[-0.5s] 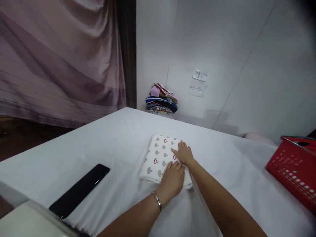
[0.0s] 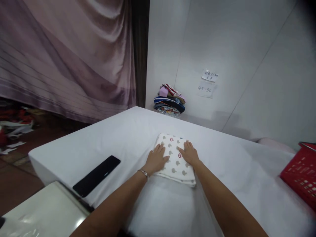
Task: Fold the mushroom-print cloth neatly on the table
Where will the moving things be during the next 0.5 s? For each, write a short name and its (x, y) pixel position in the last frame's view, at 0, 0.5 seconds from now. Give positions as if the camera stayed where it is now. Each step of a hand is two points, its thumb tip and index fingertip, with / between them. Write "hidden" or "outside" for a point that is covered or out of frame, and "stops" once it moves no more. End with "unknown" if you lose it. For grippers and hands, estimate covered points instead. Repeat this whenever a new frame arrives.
left hand: (169, 157)/(167, 148) (161, 152)/(158, 147)

